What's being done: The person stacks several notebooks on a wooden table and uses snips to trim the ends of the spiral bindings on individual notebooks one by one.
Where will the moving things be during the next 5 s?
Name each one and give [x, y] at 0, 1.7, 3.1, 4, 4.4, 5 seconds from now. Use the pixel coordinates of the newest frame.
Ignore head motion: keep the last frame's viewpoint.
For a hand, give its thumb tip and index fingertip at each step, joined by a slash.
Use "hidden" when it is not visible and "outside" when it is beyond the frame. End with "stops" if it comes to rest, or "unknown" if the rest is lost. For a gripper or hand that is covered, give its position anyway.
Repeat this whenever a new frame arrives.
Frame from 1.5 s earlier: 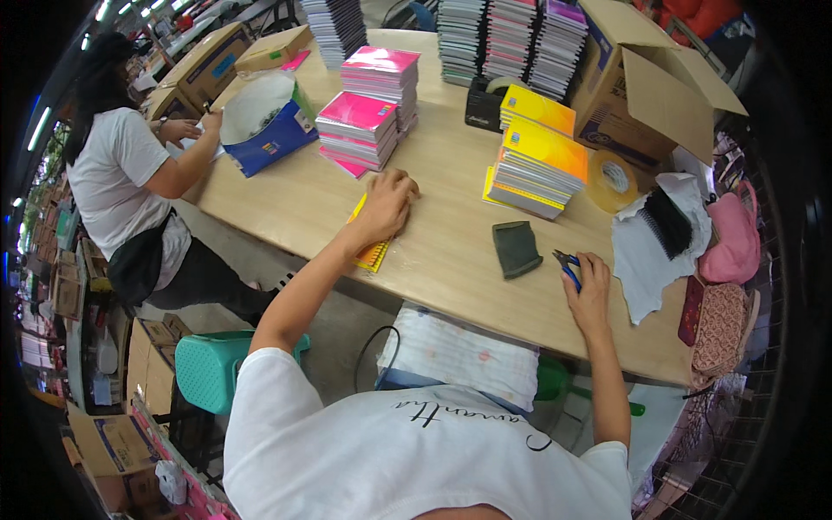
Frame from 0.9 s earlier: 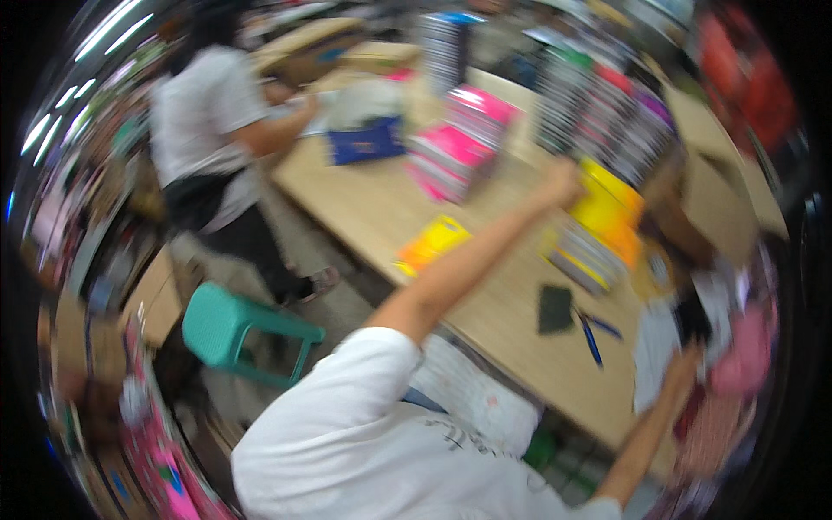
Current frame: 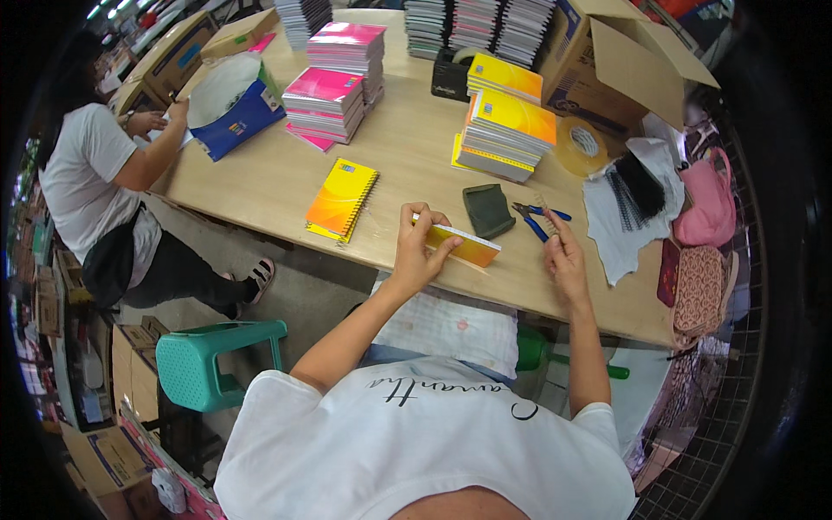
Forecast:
blue-handled snips: [533, 214] [533, 214] [533, 214] [533, 214] [536, 216] [500, 205]
dark green rubber pad: [487, 211] [487, 211] [526, 231] [483, 216] [503, 204] [503, 204]
black spiral coil: [550, 218] [512, 260] [503, 267] [485, 246] [478, 232] [483, 236]
left hand: [459, 240]/[445, 224] [471, 239]/[456, 223] [480, 243]/[458, 215] [446, 225]/[437, 193] [443, 224]/[428, 176] [450, 224]/[427, 157]
right hand: [550, 239]/[541, 230] [508, 243]/[512, 233] [529, 234]/[504, 220] [492, 217]/[482, 212] [528, 223]/[538, 192] [503, 220]/[503, 190]

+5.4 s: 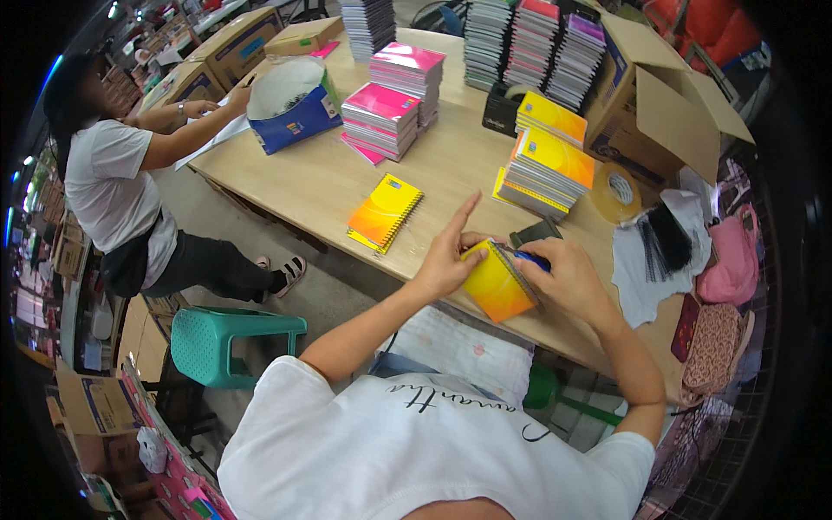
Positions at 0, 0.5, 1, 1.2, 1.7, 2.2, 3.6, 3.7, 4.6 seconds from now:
blue-handled snips: [526, 257] [577, 283] [568, 280] [570, 282] [577, 259] stops
yellow-orange notebook: [497, 282] [386, 209] [397, 202] [391, 206] [383, 214] stops
yellow-orange notebook: [556, 157] [556, 157] [556, 157] [556, 157] [554, 154] [511, 170] [493, 271] stops
black spiral coil: [515, 272] [366, 198] [375, 189] [372, 191] [365, 202] stops
black spiral coil: hidden hidden hidden hidden [647, 237] [655, 244] [539, 286] [541, 288] [555, 298]
left hand: [486, 254]/[481, 198] [358, 224]/[353, 206] [410, 232]/[386, 192] [400, 237]/[376, 195] [532, 141]/[511, 132] [471, 153]/[473, 112] [482, 262]/[477, 251] [482, 261]/[478, 251] [500, 272]/[480, 245]
right hand: [522, 272]/[524, 255] [575, 292]/[588, 279] [570, 290]/[587, 277] [571, 293]/[588, 280] [648, 246]/[657, 247] [666, 248]/[670, 235] [529, 288]/[528, 276] [527, 290]/[528, 276] [550, 251]/[545, 237]

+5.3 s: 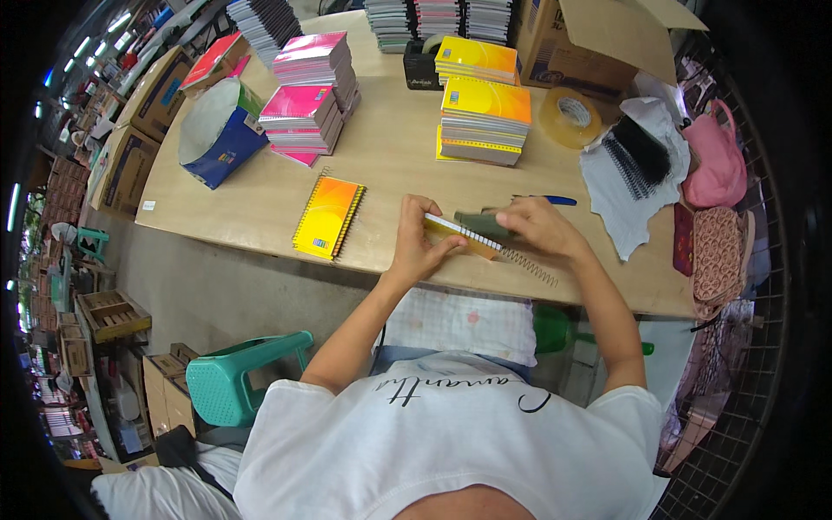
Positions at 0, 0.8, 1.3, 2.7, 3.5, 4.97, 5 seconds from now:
blue-handled snips: [543, 200] [543, 200] [532, 208] [501, 226] [512, 215] [482, 191] [482, 191]
dark green rubber pad: [484, 224] [460, 212] [437, 202] stops
yellow-orange notebook: [462, 238] [455, 247] [437, 248] [463, 289] [411, 257] [311, 217] [311, 217]
yellow-orange notebook: [486, 100] [486, 100] [486, 100] [486, 100] [486, 100] [479, 92] [471, 88]
black spiral coil: [516, 259] [480, 243] [480, 230] [504, 255] [446, 206] [308, 209] [308, 209]
left hand: [467, 243]/[436, 214] [431, 225]/[418, 198] [433, 226]/[410, 178] [456, 237]/[426, 174] [401, 225]/[400, 194] [445, 92]/[429, 85] [441, 92]/[424, 83]
right hand: [507, 214]/[503, 231] [487, 205]/[488, 220] [544, 224]/[552, 192] [490, 234]/[495, 203] [514, 235]/[515, 188] [623, 172]/[630, 162] [625, 173]/[631, 163]

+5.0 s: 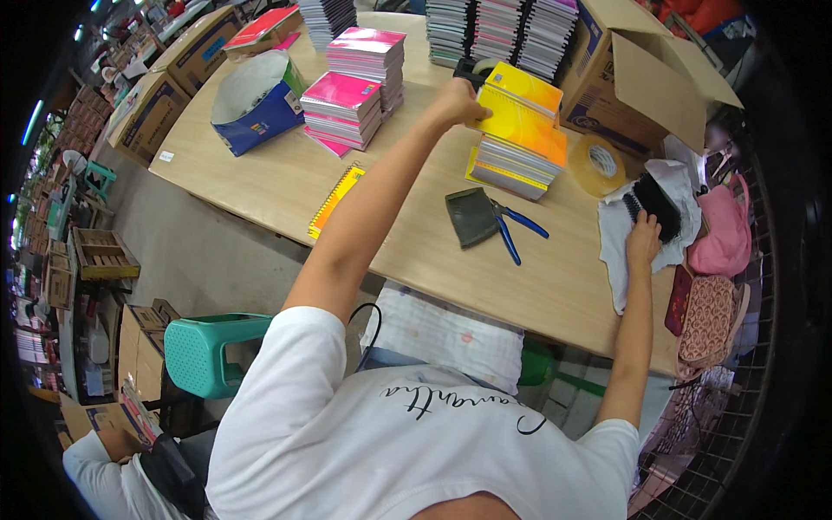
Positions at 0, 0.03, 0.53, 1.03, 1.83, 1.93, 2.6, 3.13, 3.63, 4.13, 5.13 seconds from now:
dark green rubber pad: [472, 217] [472, 217] [472, 217] [472, 217] [472, 217] [472, 217] [472, 217] [517, 260] [495, 250] [488, 250] [585, 242]
yellow-orange notebook: [520, 122] [514, 117] [456, 252] [463, 259] [462, 258] [462, 258] [459, 260] [457, 259] [469, 266] [466, 264] [482, 276]
black spiral coil: [633, 208] [634, 209] [616, 223] [519, 263] [513, 272] [517, 269] [523, 280] [520, 293] [512, 294] [497, 287] [498, 267]
left hand: [487, 114]/[473, 104] [483, 114]/[469, 101] [436, 253]/[444, 234] [454, 255]/[445, 240] [454, 252]/[445, 241] [454, 253]/[444, 241] [461, 262]/[445, 240] [465, 265]/[439, 234] [476, 276]/[453, 235] [442, 247]/[436, 215] [461, 247]/[448, 194]
right hand: [635, 225]/[643, 217] [636, 226]/[644, 219] [612, 242]/[614, 216] [521, 268]/[515, 255] [509, 275]/[506, 263] [508, 278]/[504, 264] [489, 243]/[475, 208] [526, 249]/[497, 250] [500, 244]/[489, 234] [497, 239]/[483, 237] [506, 232]/[516, 207]

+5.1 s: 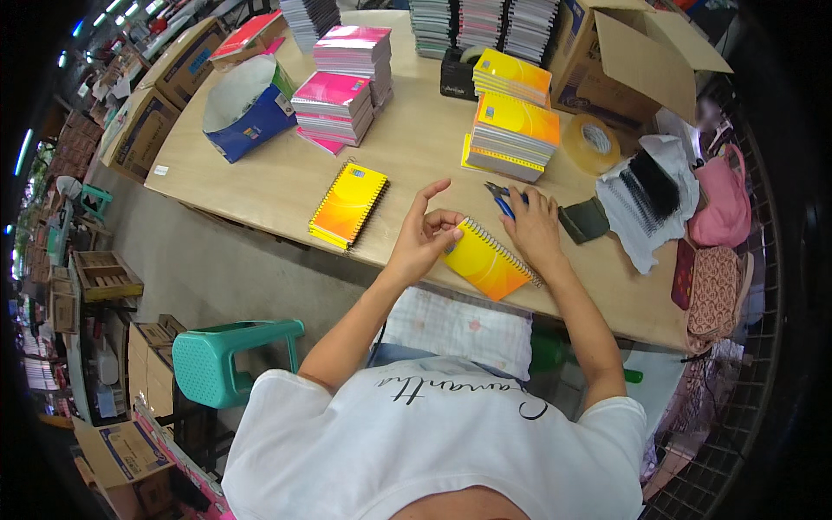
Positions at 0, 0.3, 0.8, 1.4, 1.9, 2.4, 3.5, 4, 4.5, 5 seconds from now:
blue-handled snips: [502, 199] [527, 201] [499, 225] [539, 241] [509, 235] [523, 235] [523, 235] [523, 235] [543, 228] [560, 229]
yellow-orange notebook: [487, 260] [472, 268] [473, 276] [340, 195] [358, 190] [344, 204] [354, 205] [354, 201] [339, 208] [339, 208]
yellow-orange notebook: [519, 118] [519, 118] [519, 118] [519, 118] [519, 118] [519, 118] [519, 118] [519, 118] [519, 117] [489, 118]
black spiral coil: [502, 251] [490, 263] [494, 268] [326, 177] [337, 177] [324, 194] [335, 189] [335, 186] [323, 197] [323, 197]
left hand: [463, 233]/[447, 181] [453, 237]/[438, 176] [457, 241]/[434, 177] [313, 206]/[307, 186] [370, 229]/[331, 176] [327, 215]/[281, 195] [338, 209]/[331, 184] [333, 210]/[331, 185] [495, 103]/[469, 94] [452, 118]/[446, 87]
right hand: [507, 217]/[516, 192] [522, 211]/[529, 191] [510, 238]/[501, 215] [541, 253]/[545, 232] [510, 250]/[519, 223] [453, 229]/[465, 189] [373, 214]/[404, 188] [336, 232]/[380, 196] [542, 239]/[550, 219] [647, 199]/[649, 186]

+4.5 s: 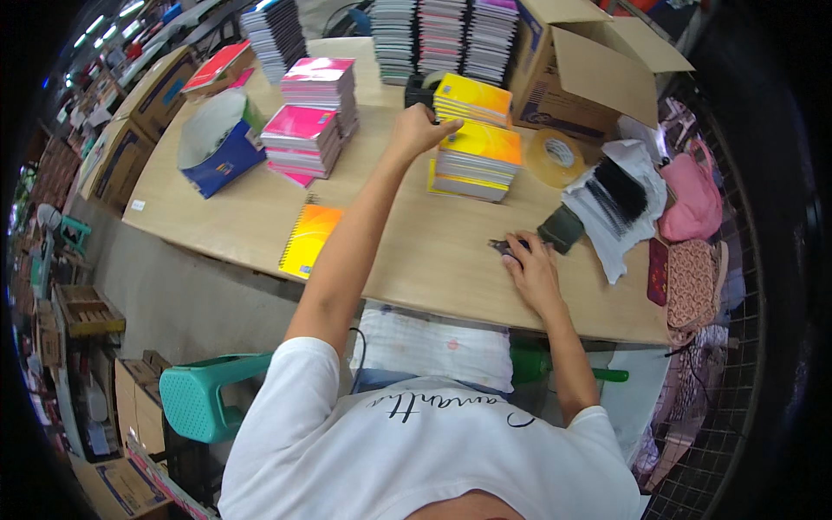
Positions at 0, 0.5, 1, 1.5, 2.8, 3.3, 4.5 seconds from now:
dark green rubber pad: [562, 229] [562, 229] [562, 229] [562, 229] [558, 228] [532, 235] [483, 244]
yellow-orange notebook: [481, 139] [451, 144] [448, 255] [447, 259] [449, 260] [441, 260] [442, 258]
black spiral coil: hidden [604, 199] [504, 255] [500, 269] [518, 281] [505, 279] [493, 268]
left hand: [457, 127]/[432, 120] [415, 146]/[408, 116] [438, 251]/[432, 240] [439, 253]/[430, 244] [459, 268]/[436, 245] [447, 264]/[419, 241] [435, 260]/[410, 224]
right hand: [511, 255]/[518, 235] [613, 205]/[615, 193] [500, 258]/[495, 247] [495, 271]/[491, 264] [548, 233]/[556, 208] [529, 239]/[520, 220] [483, 227]/[468, 237]

